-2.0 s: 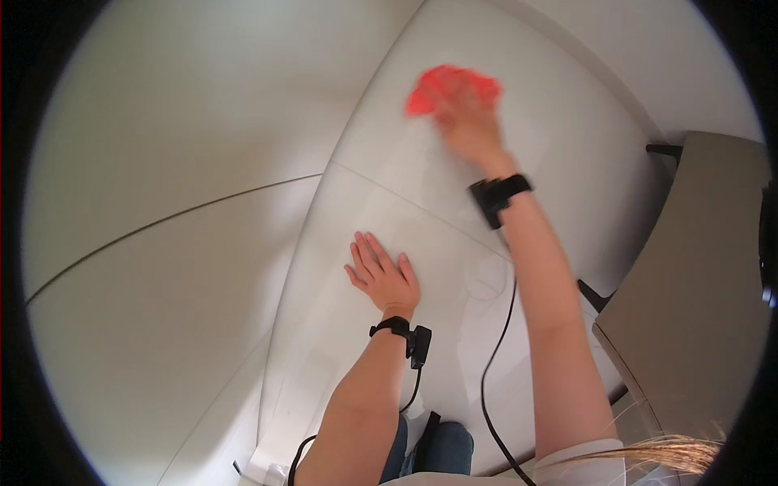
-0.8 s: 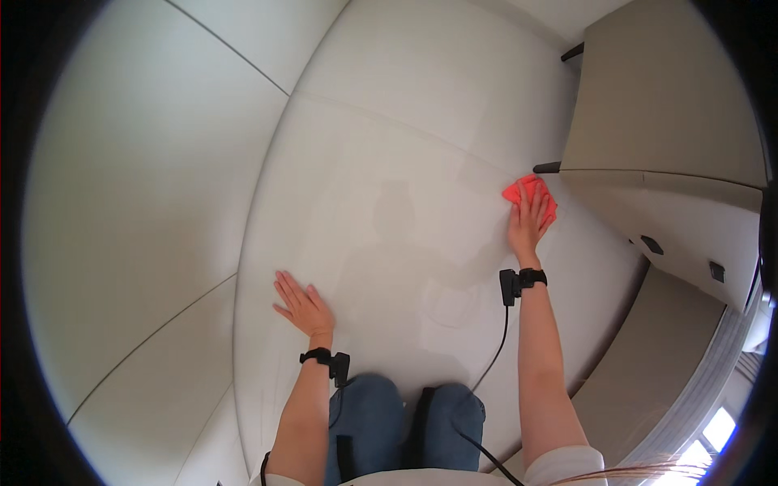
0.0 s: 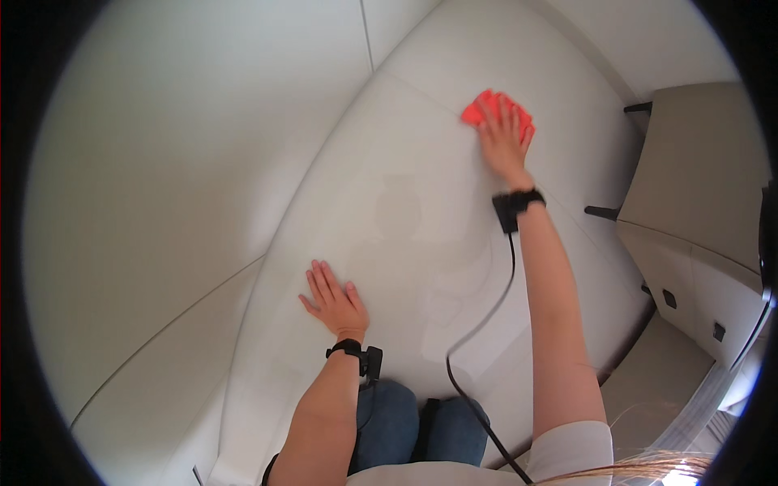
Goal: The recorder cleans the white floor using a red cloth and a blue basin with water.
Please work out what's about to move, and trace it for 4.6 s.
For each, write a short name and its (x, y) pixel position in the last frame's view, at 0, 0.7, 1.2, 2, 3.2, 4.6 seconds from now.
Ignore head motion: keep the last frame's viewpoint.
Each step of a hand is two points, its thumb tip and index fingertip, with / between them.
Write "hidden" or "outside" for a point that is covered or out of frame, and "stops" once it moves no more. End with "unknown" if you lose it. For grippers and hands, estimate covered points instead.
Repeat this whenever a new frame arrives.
red cloth: (498, 115) (405, 171) (344, 159) (480, 137) (432, 263) (520, 326)
right hand: (483, 121)/(484, 96) (400, 195)/(384, 170) (333, 191)/(320, 170) (463, 152)/(463, 127) (423, 285)/(414, 263) (510, 339)/(512, 323)

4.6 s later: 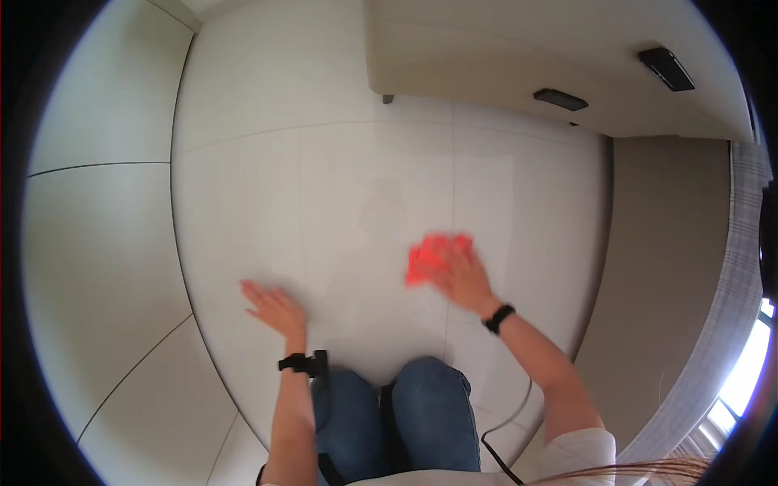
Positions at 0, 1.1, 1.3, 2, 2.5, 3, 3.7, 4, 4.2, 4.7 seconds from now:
red cloth: (438, 255) (492, 239) (518, 122) (526, 350) (596, 196) (436, 159) (588, 188) (459, 106) (395, 165) (428, 114)
left hand: (275, 284)/(248, 276) (379, 293)/(360, 270) unknown
right hand: (436, 274)/(423, 258) (485, 256)/(483, 239) (505, 129)/(511, 110) (513, 354)/(524, 340) (584, 182)/(595, 176) (433, 181)/(418, 161) (577, 178)/(589, 173) (445, 120)/(441, 98) (389, 191)/(373, 173) (416, 128)/(411, 105)

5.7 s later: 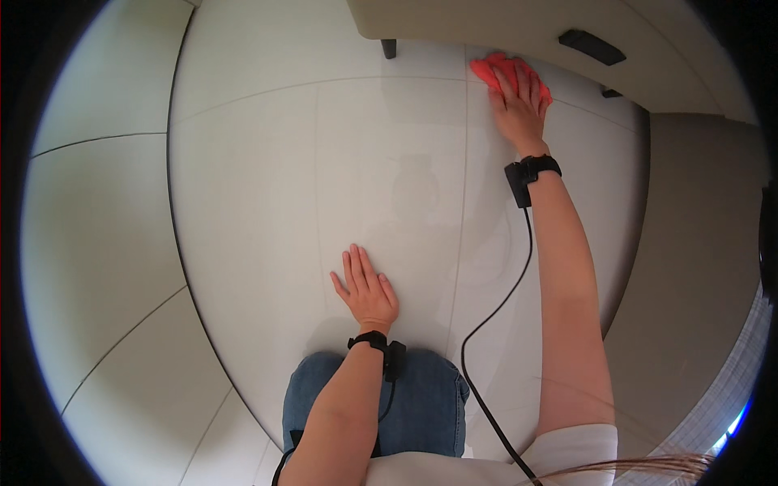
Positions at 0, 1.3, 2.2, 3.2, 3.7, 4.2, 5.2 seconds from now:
red cloth: (511, 79) (472, 119) (615, 241) (498, 186) (338, 320) (546, 192) (382, 236)
right hand: (493, 87)/(497, 65) (456, 134)/(451, 107) (607, 236)/(621, 224) (482, 194)/(486, 166) (343, 339)/(325, 332) (526, 195)/(537, 169) (378, 259)/(365, 239)

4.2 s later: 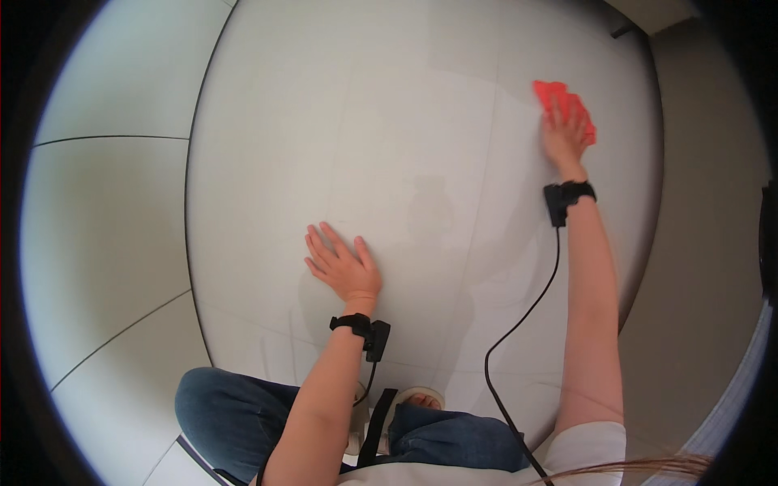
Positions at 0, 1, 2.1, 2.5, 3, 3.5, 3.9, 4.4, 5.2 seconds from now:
red cloth: (565, 111) (407, 112) (409, 289) (566, 288) (524, 341) (453, 188) (417, 194) (450, 145) (446, 94)
left hand: (357, 235)/(323, 220) (353, 237)/(318, 222) (312, 228)/(309, 217) (287, 247)/(291, 240) (266, 263)/(268, 257) (283, 271)/(279, 271) (271, 283)/(267, 284) (266, 276)/(261, 279) (293, 269)/(292, 272)
right hand: (546, 110)/(556, 91) (398, 136)/(388, 115) (407, 314)/(392, 297) (554, 298)/(565, 282) (514, 354)/(518, 338) (439, 209)/(426, 187) (412, 226)/(397, 209) (447, 167)/(434, 147) (435, 116)/(426, 93)

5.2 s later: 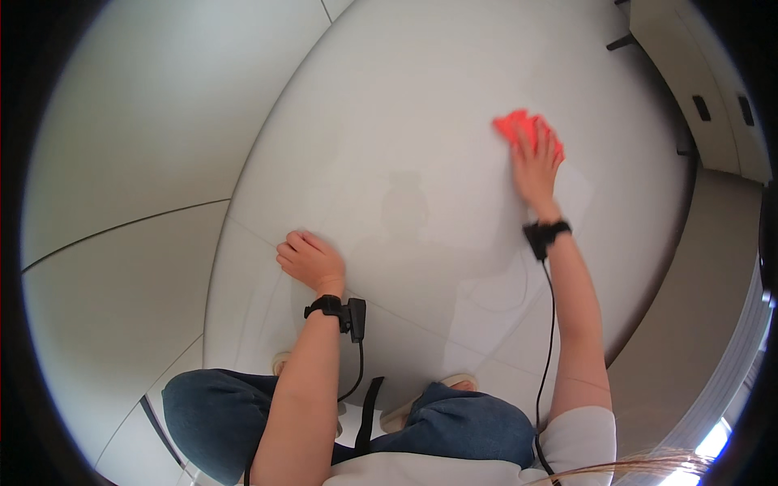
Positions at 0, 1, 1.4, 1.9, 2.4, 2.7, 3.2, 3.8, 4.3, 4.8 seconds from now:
red cloth: (529, 135) (488, 56) (364, 217) (393, 24) (299, 180) (506, 65) (384, 267) (462, 170) (272, 167) (376, 212)
left hand: (304, 231)/(300, 234) (312, 238)/(308, 240) (312, 241)/(308, 243) (314, 244)/(309, 245) (305, 243)/(301, 244) (304, 238)/(300, 240) (296, 228)/(293, 231) (270, 243)/(285, 249) (258, 270)/(274, 271) (273, 248)/(287, 249)
right hand: (509, 149)/(512, 124) (462, 60)/(471, 42) (372, 241)/(346, 227) (366, 39)/(370, 18) (314, 191)/(291, 181) (482, 68)/(487, 47) (393, 287)/(371, 277) (456, 194)/(446, 173) (269, 191)/(256, 183) (388, 230)/(369, 231)

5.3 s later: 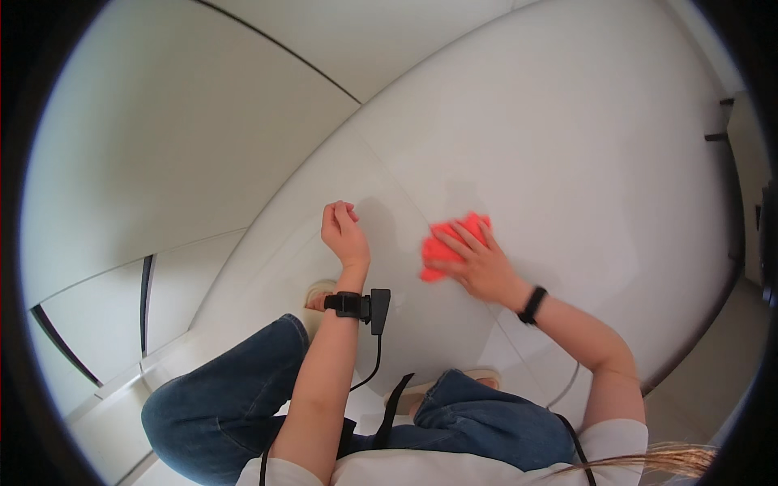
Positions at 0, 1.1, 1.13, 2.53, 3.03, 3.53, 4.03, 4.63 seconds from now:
red cloth: (455, 245) (521, 333) (523, 338) (685, 217) (624, 155) (620, 338) (602, 446) (513, 276)
left hand: (340, 198)/(352, 206) (402, 201)/(404, 206) (407, 202)/(409, 207) (424, 209)/(420, 211) (422, 213)/(419, 215) (434, 207)/(425, 207) (447, 205)/(439, 205) (431, 207)/(427, 205)
right hand: (455, 268)/(435, 259) (521, 347)/(502, 340) (525, 353)/(507, 345) (684, 220)/(696, 205) (628, 180)/(624, 149) (609, 360)/(627, 338) (610, 439)/(620, 441) (499, 302)/(515, 274)

